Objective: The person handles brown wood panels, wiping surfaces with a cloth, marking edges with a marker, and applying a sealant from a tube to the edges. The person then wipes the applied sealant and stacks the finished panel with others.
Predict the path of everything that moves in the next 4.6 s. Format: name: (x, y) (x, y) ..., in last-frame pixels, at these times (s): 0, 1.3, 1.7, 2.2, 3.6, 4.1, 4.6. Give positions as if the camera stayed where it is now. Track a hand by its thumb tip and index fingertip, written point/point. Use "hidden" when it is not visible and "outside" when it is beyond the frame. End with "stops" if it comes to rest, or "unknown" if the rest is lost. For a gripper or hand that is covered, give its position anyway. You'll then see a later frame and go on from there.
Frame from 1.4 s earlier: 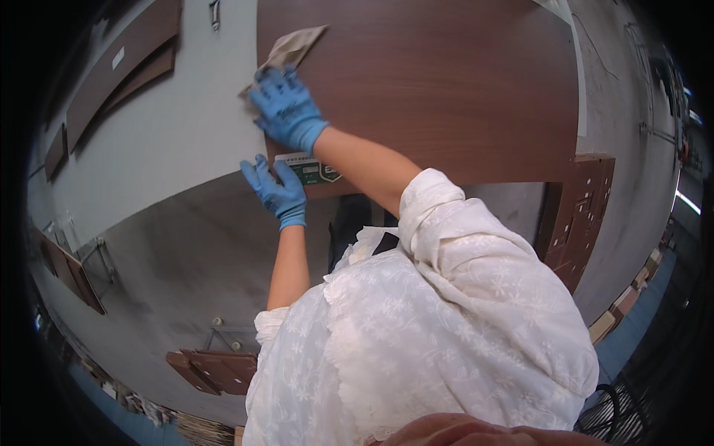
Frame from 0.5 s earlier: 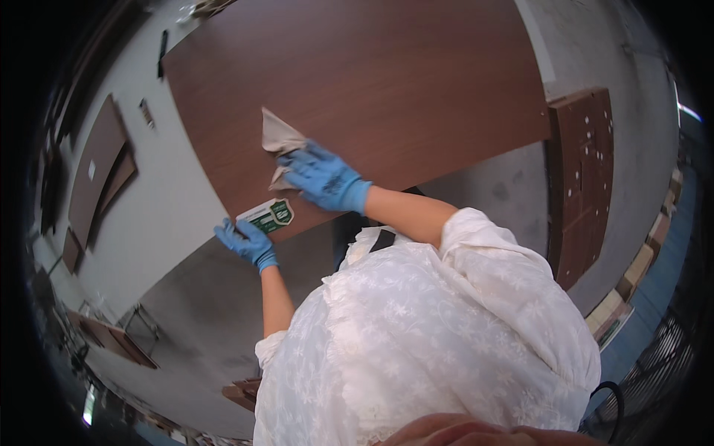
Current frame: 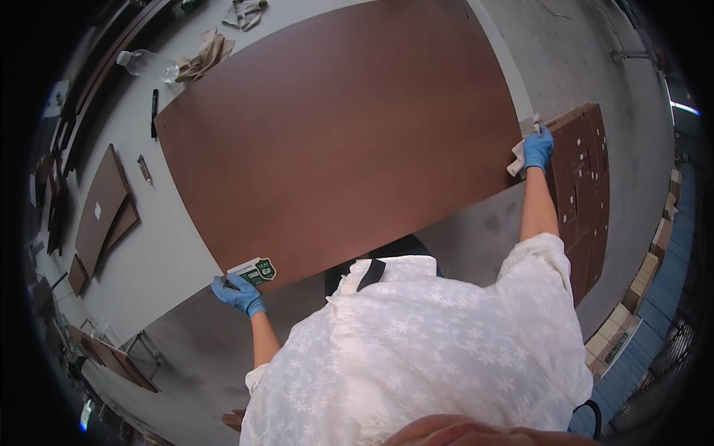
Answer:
large brown wood panel: (340, 128) (342, 167) (349, 273) (349, 245) (347, 270) (276, 157) (279, 164)
beige wiping cloth: (524, 148) (347, 15) stops
left hand: (229, 273)/(217, 274) (270, 297)/(284, 296) (269, 400)/(291, 385) (209, 325)/(217, 290) (240, 353)/(225, 330) (174, 318)/(166, 315) (146, 351)/(136, 334)
right hand: (534, 128)/(534, 121) (445, 213)/(433, 197) (533, 254)/(530, 260) (536, 273)/(532, 274) (531, 267)/(531, 273) (611, 48)/(631, 30) unknown

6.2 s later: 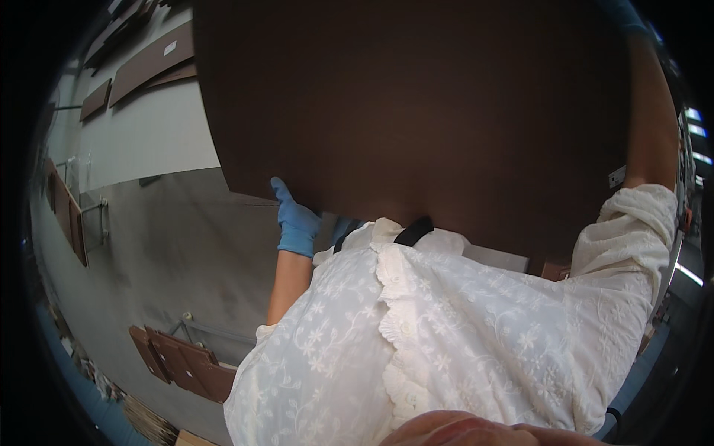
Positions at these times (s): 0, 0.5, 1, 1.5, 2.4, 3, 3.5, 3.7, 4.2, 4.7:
large brown wood panel: (418, 100) (463, 168) (550, 294) (534, 346) (543, 350) (554, 354) (578, 326) (580, 312) (568, 285) (558, 270)
left hand: (275, 180)/(295, 174) (306, 176)/(312, 164) (479, 210)/(479, 207) (538, 235)/(531, 237) (567, 281)/(563, 283) (574, 288)/(571, 290) (579, 283)/(574, 284) (572, 277)/(565, 278) (552, 264)/(545, 262) (544, 252)/(536, 251)

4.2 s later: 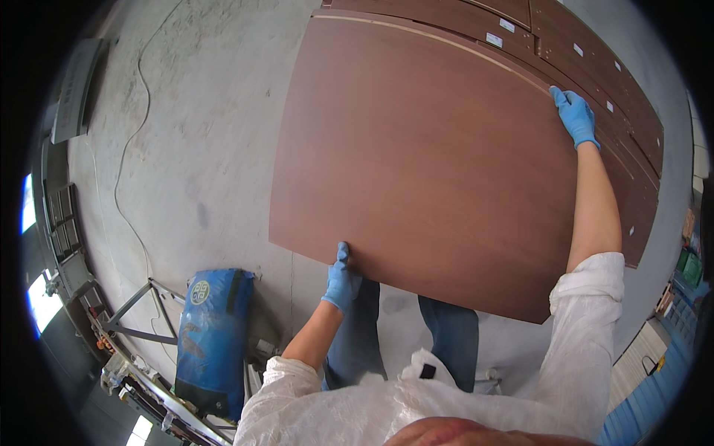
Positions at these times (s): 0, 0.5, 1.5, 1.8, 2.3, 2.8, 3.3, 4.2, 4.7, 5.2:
large brown wood panel: (441, 156) (414, 136) (424, 137) (419, 148) (408, 149) (405, 151) (398, 153) (375, 153) (419, 152) (423, 155)
left hand: (342, 244)/(349, 240) (342, 212)/(349, 213) (307, 212)/(315, 221) (261, 219)/(249, 219) (271, 200)/(266, 194) (278, 198)/(272, 191) (277, 194)/(276, 187) (272, 198)/(267, 189) (261, 193)/(259, 188) (259, 192)/(264, 191)
right hand: (552, 87)/(561, 104) (502, 74)/(513, 86) (469, 68)/(477, 62) (540, 207)/(554, 211) (530, 242)/(524, 237) (536, 233)/(530, 237) (495, 191)/(512, 180) (347, 216)/(337, 199) (485, 221)/(484, 214) (476, 221)/(479, 212)

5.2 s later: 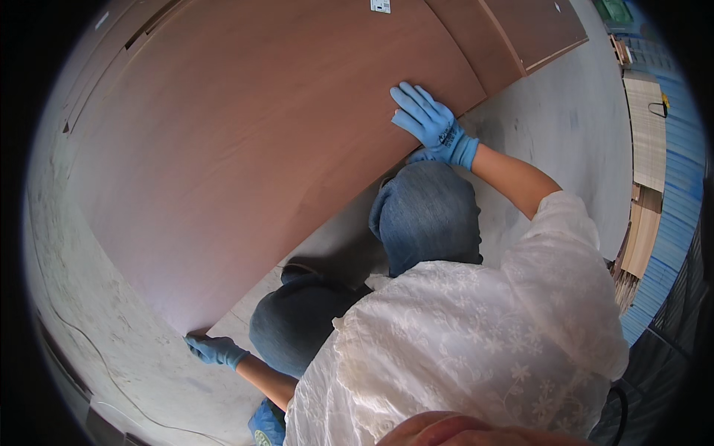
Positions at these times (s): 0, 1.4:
large brown wood panel: (262, 128) (212, 147)
left hand: (185, 336)/(191, 328) (154, 301)/(154, 294)
right hand: (405, 128)/(398, 115) (419, 115)/(419, 101)

